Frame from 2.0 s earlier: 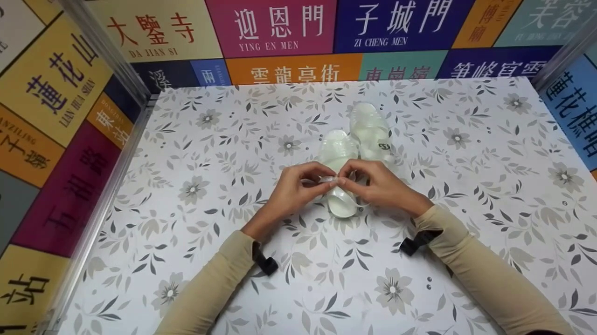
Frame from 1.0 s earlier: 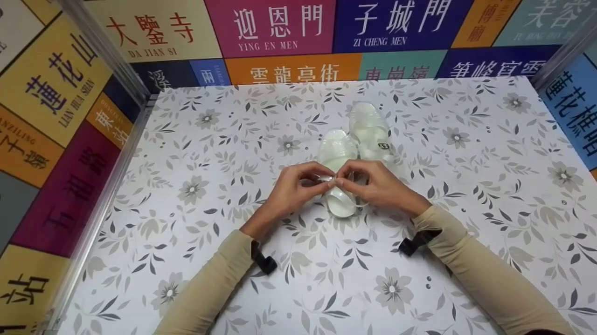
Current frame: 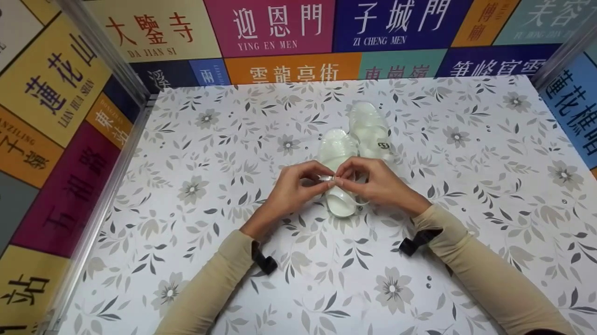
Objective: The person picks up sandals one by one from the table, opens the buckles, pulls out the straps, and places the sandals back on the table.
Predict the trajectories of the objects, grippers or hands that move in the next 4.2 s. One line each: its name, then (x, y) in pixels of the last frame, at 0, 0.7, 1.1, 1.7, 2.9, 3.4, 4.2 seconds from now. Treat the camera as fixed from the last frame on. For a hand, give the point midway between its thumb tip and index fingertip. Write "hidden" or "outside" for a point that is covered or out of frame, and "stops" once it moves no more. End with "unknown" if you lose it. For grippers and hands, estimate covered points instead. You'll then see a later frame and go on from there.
right hand: (342, 176) (343, 176) (343, 175) (342, 173) (343, 173) (346, 174) (348, 166)

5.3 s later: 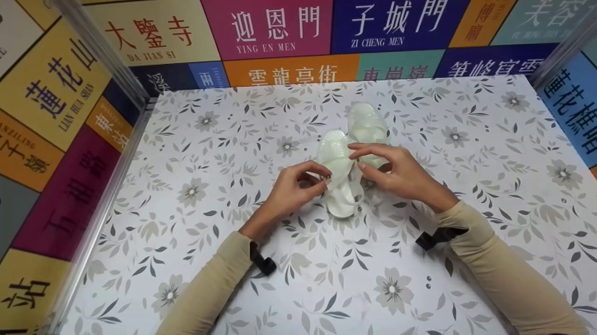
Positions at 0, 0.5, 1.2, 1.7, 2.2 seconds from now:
pale translucent sandal: (339, 173) (338, 173) (338, 173) (336, 171) (327, 155)
left hand: (336, 175) (326, 167) (328, 166) (329, 168) (322, 153)
right hand: (361, 158) (370, 175) (355, 176) (353, 174) (346, 158)

